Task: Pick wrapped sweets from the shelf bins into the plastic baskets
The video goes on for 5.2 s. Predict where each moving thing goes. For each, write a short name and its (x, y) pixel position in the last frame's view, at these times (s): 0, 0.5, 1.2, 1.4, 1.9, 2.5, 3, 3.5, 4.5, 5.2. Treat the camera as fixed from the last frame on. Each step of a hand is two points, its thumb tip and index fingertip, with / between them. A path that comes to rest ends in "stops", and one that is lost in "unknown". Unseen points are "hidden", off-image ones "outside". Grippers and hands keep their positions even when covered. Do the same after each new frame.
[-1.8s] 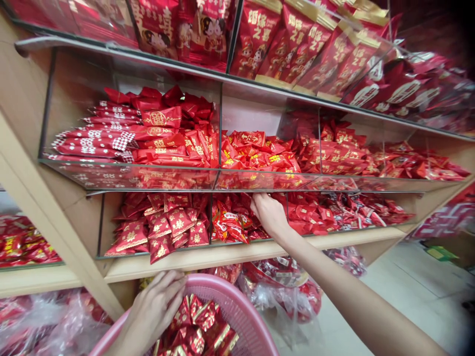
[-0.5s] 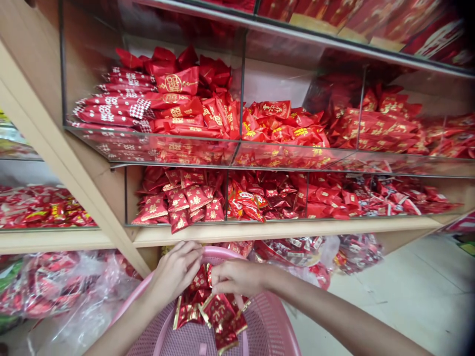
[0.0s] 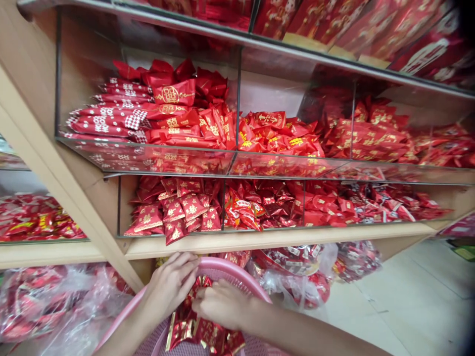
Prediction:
red and gold wrapped sweet: hidden hidden (277, 198) (283, 199) (234, 274) hidden hidden hidden hidden hidden
red and gold wrapped sweet: hidden hidden hidden hidden hidden hidden hidden hidden (285, 201) (210, 300)
left hand: (196, 270)/(205, 264) (197, 270)/(206, 261) (197, 270)/(205, 264) (197, 270)/(205, 264) (187, 273)/(201, 266) (186, 281)/(198, 271) (186, 280)/(195, 273) (185, 282)/(195, 275) (186, 282)/(196, 276) (185, 277)/(194, 278)
right hand: (203, 307)/(205, 310) (241, 248)/(240, 250) (285, 197)/(281, 200) (294, 196)/(292, 200) (241, 262)/(241, 270) (208, 274)/(205, 276) (236, 225)/(233, 228) (243, 170)/(242, 164) (292, 213)/(292, 208) (226, 310)/(218, 314)

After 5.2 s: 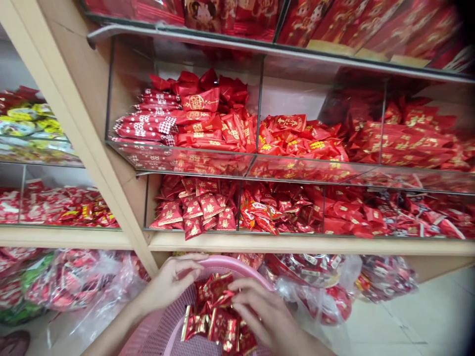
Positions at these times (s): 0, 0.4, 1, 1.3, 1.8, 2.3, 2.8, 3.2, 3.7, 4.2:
red and gold wrapped sweet: hidden hidden hidden hidden hidden hidden (304, 211) (236, 296) (230, 311) (230, 316)
left hand: (201, 271)/(209, 273) (200, 272)/(208, 273) (199, 272)/(209, 269) (199, 273)/(208, 268) (199, 273)/(207, 266) (199, 273)/(207, 268) (200, 270)/(209, 266) (207, 294)/(219, 277) (210, 308)/(212, 321) (215, 295)/(210, 310)
right hand: (240, 306)/(232, 309) (193, 338)/(189, 338) (195, 302)/(199, 303) (198, 297)/(200, 295) (286, 202)/(284, 200) (300, 194)/(298, 196) (300, 219)/(296, 222) (252, 293)/(246, 302) (251, 308)/(245, 316) (247, 300)/(252, 314)

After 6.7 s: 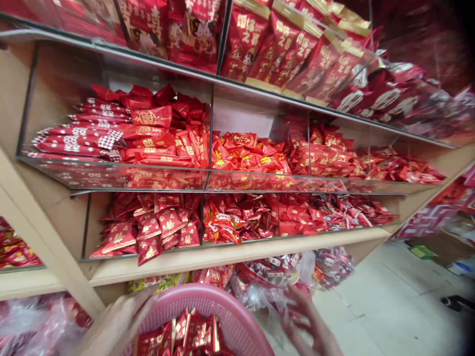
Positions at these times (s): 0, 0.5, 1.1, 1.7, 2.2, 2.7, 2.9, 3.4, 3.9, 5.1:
red and gold wrapped sweet: hidden hidden (260, 206) (211, 293) outside hidden hidden hidden hidden hidden
left hand: (150, 303)/(160, 288) (179, 290)/(185, 286) (178, 290)/(184, 291) (177, 294)/(182, 295) (176, 284)/(166, 309) (175, 280)/(165, 309) (175, 282)/(171, 308) (175, 283)/(174, 305) (176, 285)/(175, 305) (175, 289)/(164, 312)
right hand: (285, 318)/(286, 290) (259, 212)/(257, 214) (262, 212)/(260, 213) (223, 274)/(227, 282) outside (156, 355)/(165, 340) outside outside (266, 223)/(273, 230) (244, 353)/(224, 350)

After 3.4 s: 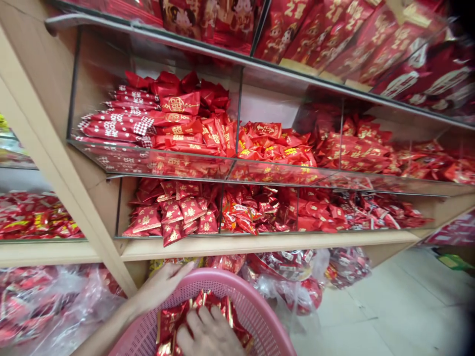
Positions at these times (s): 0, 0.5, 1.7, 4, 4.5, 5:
left hand: (195, 264)/(193, 284) (195, 267)/(193, 284) (194, 270)/(184, 289) unknown
right hand: outside/(184, 336) (284, 215)/(290, 223) (262, 334)/(243, 328) (260, 213)/(259, 218) (263, 211)/(259, 215) (269, 205)/(264, 209)

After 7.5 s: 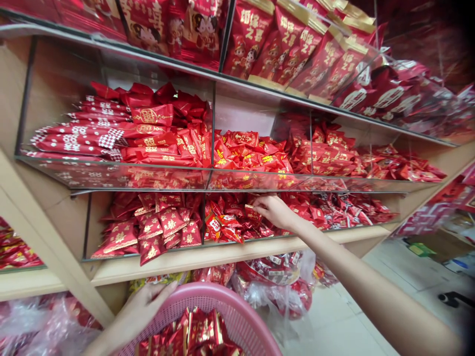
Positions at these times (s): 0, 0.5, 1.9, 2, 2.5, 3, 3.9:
red and gold wrapped sweet: (252, 210) (255, 230) (237, 277) (237, 278) (236, 283) (234, 294) (213, 316)
left hand: (179, 286)/(175, 308) (178, 286)/(180, 305) (225, 349)/(245, 309) (221, 347)/(240, 308) (218, 331)/(236, 293) (188, 308)/(199, 279) (228, 329)/(227, 293)
right hand: (255, 207)/(253, 209) (271, 227)/(271, 230) (249, 275)/(246, 285) (249, 275)/(245, 286) (250, 278)/(249, 287) (252, 285)/(253, 297) (234, 307)/(234, 317)

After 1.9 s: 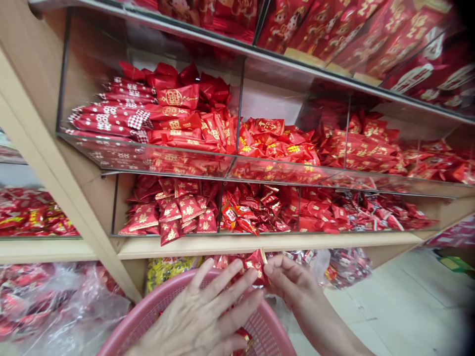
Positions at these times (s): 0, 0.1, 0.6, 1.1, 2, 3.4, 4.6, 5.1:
red and gold wrapped sweet: (255, 266) (254, 267) (252, 271) (249, 282) (229, 299) (253, 306) (251, 298) (252, 313)
left hand: (240, 331)/(261, 297) (235, 329)/(256, 296) (232, 314)/(253, 281) (203, 288)/(215, 263) (243, 313)/(242, 279) (236, 313)/(245, 298) (238, 282)/(245, 281) (241, 293)/(244, 298)
right hand: (267, 266)/(263, 275) (267, 266)/(262, 276) (268, 269)/(265, 277) (269, 276)/(268, 287) (250, 294)/(249, 303) (282, 316)/(276, 310) (274, 286)/(268, 299) (272, 298)/(271, 313)

